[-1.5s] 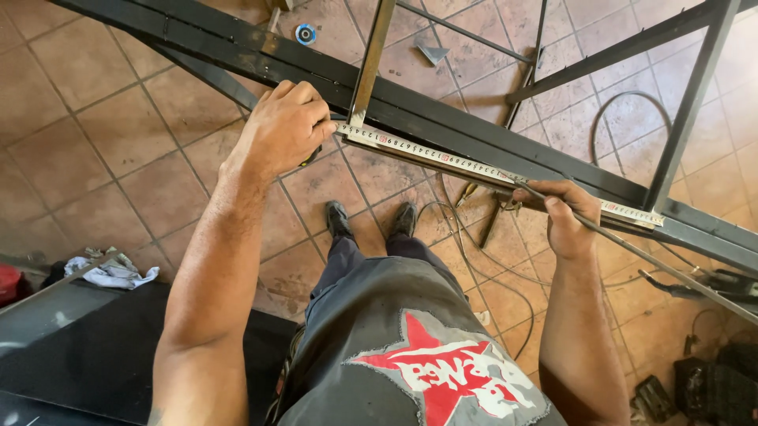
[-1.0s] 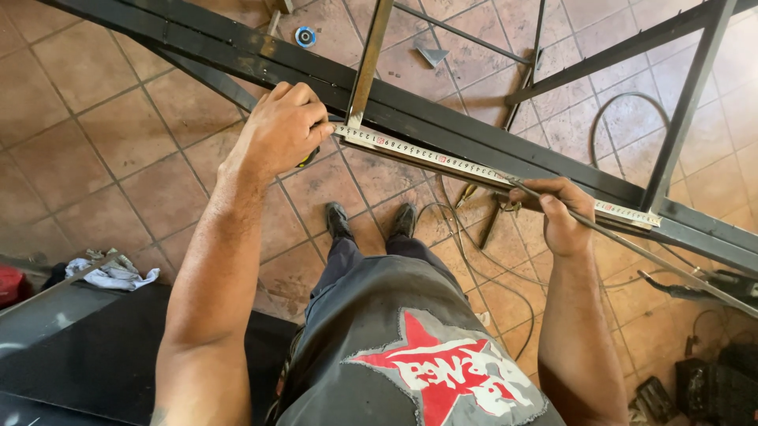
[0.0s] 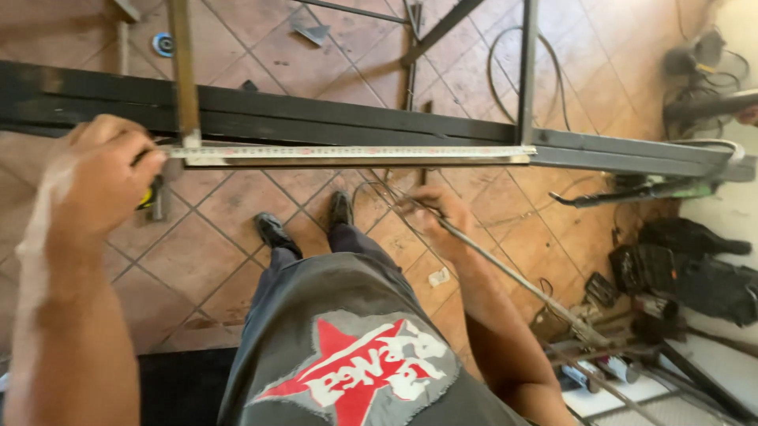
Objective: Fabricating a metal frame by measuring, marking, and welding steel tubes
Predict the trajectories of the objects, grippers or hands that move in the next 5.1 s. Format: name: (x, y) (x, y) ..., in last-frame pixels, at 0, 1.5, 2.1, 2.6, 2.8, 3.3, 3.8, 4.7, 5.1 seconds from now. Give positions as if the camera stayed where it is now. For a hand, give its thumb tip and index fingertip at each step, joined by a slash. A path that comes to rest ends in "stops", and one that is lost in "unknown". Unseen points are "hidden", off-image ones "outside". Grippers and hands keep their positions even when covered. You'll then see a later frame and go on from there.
long pointed steel scribing rod: (497, 263) (528, 210) (590, 262) (523, 240) (526, 239) (521, 240) (524, 240) (523, 250) (519, 253)
right hand: (419, 208)/(414, 197) (534, 145)/(529, 160) (551, 156)/(538, 139) (439, 185)/(424, 172) (437, 185)/(422, 172) (432, 184)/(420, 172) (433, 185)/(421, 170) (427, 182)/(421, 178) (432, 188)/(424, 179)

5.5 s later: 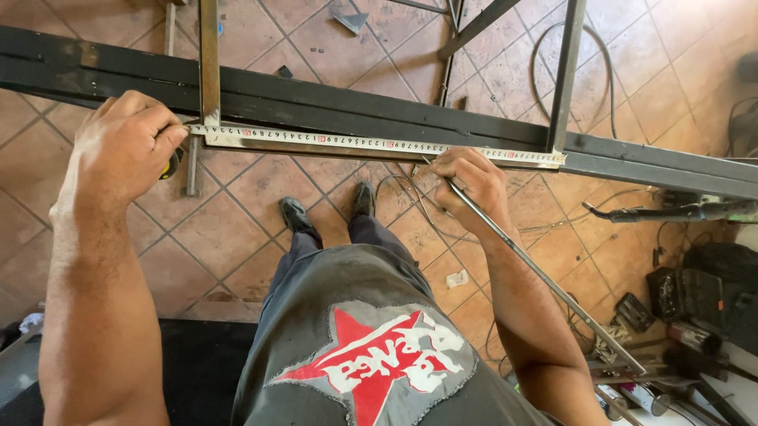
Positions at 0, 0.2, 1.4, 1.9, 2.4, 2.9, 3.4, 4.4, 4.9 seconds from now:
long pointed steel scribing rod: (534, 265) (536, 265) (560, 219) (565, 211) (567, 214) (581, 191) (576, 193) (554, 206) (586, 147)
right hand: (449, 189)/(439, 177) (447, 189)/(436, 177) (435, 171)/(423, 163) (437, 171)/(423, 163) (437, 171)/(424, 162) (430, 172)/(424, 176) (448, 145)/(439, 149) (437, 157)/(440, 176) (456, 154)/(456, 181)

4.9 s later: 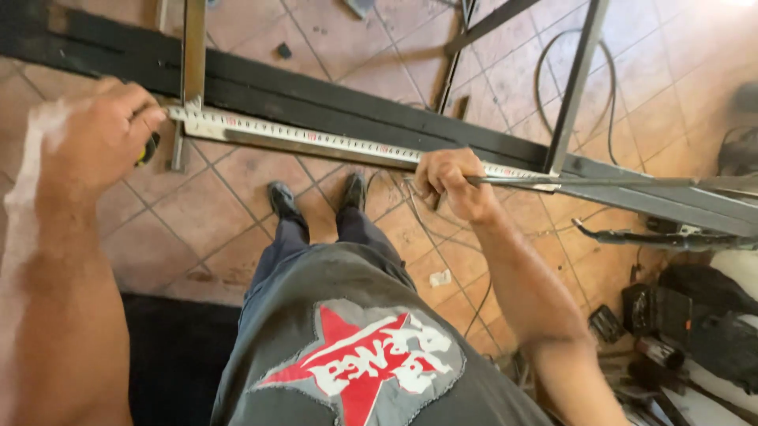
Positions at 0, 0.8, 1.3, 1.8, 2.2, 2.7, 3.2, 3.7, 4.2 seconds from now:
yellow and black tape measure: (144, 148) (135, 150) (131, 149) (133, 192) (247, 250) (336, 234) (424, 234) (425, 201) (442, 199)
long pointed steel scribing rod: (580, 181) (614, 232) (595, 174) (505, 196) (578, 143) (381, 143) (375, 136) (408, 90) (451, 94)
left hand: (155, 111)/(144, 115) (150, 111)/(147, 119) (151, 109)/(149, 116) (190, 173)/(171, 162) (285, 228)/(283, 233) (326, 206)/(351, 182) (244, 163)/(247, 165) (192, 105)/(176, 92) (173, 99)/(165, 103)
right hand: (446, 173)/(444, 197) (513, 204)/(491, 202) (511, 195)/(483, 200) (454, 210)/(431, 204) (462, 200)/(436, 176) (337, 215)/(329, 186) (405, 212)/(406, 205) (415, 166)/(431, 173) (449, 162)/(464, 174)

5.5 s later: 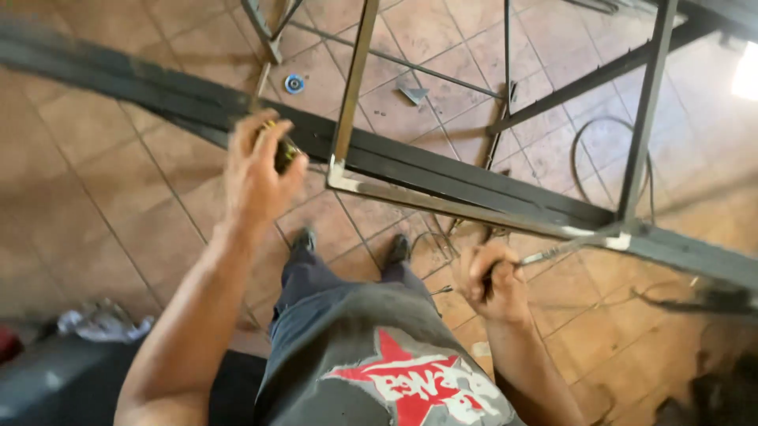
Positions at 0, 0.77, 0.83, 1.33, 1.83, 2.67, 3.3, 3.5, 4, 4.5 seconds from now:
long pointed steel scribing rod: (557, 251) (395, 293) (388, 294) (390, 260) (420, 188) (454, 180) (464, 183) (459, 184) (453, 223) (457, 298)
triangular metal square: (413, 93) (413, 93) (413, 93) (413, 93) (413, 93) (413, 93) (421, 136) (431, 160) (428, 227) (463, 326)
left hand: (307, 157)/(293, 126) (384, 325)/(378, 323) (382, 318)/(376, 316) unknown
right hand: (505, 264)/(473, 274) (365, 325)/(358, 332) (362, 324)/(356, 331) (384, 262)/(374, 264) (425, 180)/(417, 190) (434, 174)/(426, 185) (436, 174)/(427, 185) (437, 179)/(427, 187) (425, 243)/(440, 232) (435, 321)/(428, 323)

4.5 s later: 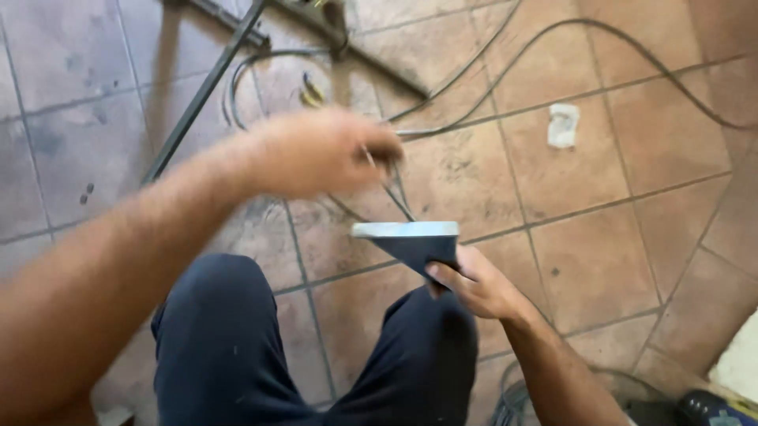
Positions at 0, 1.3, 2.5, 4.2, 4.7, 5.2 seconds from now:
long pointed steel scribing rod: (393, 195) (471, 36) (498, 48) hidden hidden hidden
triangular metal square: (417, 246) (483, 41) (487, 68) hidden hidden hidden
left hand: (380, 190)/(394, 170) outside (469, 88)/(467, 84) unknown
right hand: (429, 268)/(430, 286) (487, 56)/(475, 83) (484, 100)/(477, 103) unknown

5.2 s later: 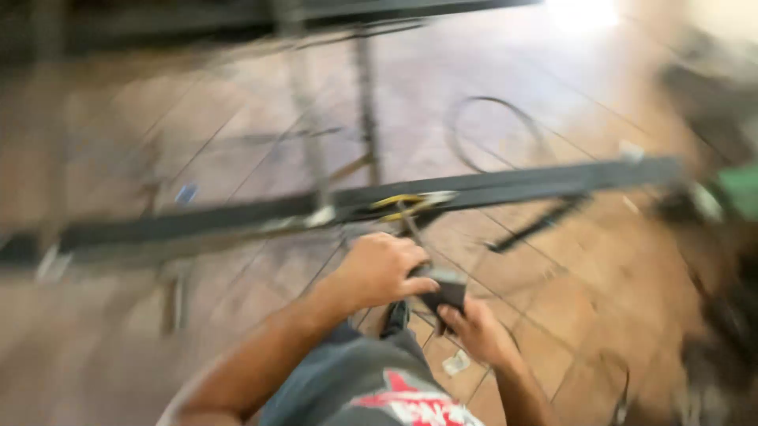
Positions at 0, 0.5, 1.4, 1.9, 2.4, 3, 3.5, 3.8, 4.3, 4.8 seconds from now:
long pointed steel scribing rod: (415, 237) (450, 240) (216, 310) (191, 309) (200, 323) (202, 309) (213, 318) (230, 296) (211, 327) (327, 367)
triangular metal square: (442, 290) (186, 294) (177, 234) (168, 230) (165, 228) (165, 227) (166, 226) (165, 224) (167, 228) (116, 244)
left hand: (437, 288)/(418, 266) (187, 322)/(163, 313) (173, 258)/(150, 256) (157, 250)/(163, 242) (153, 248)/(165, 239) (149, 246)/(166, 242) (152, 247)/(166, 241) (148, 244)/(164, 240) (161, 249)/(167, 242) (119, 275)/(110, 252)
right hand: (443, 309)/(443, 323) (416, 226)/(396, 255) (168, 271)/(205, 284) (149, 265)/(189, 281) (162, 272)/(197, 284) (156, 271)/(185, 281) (172, 271)/(203, 281) (165, 287)/(185, 293) (166, 271)/(193, 285) (271, 309)/(285, 329)

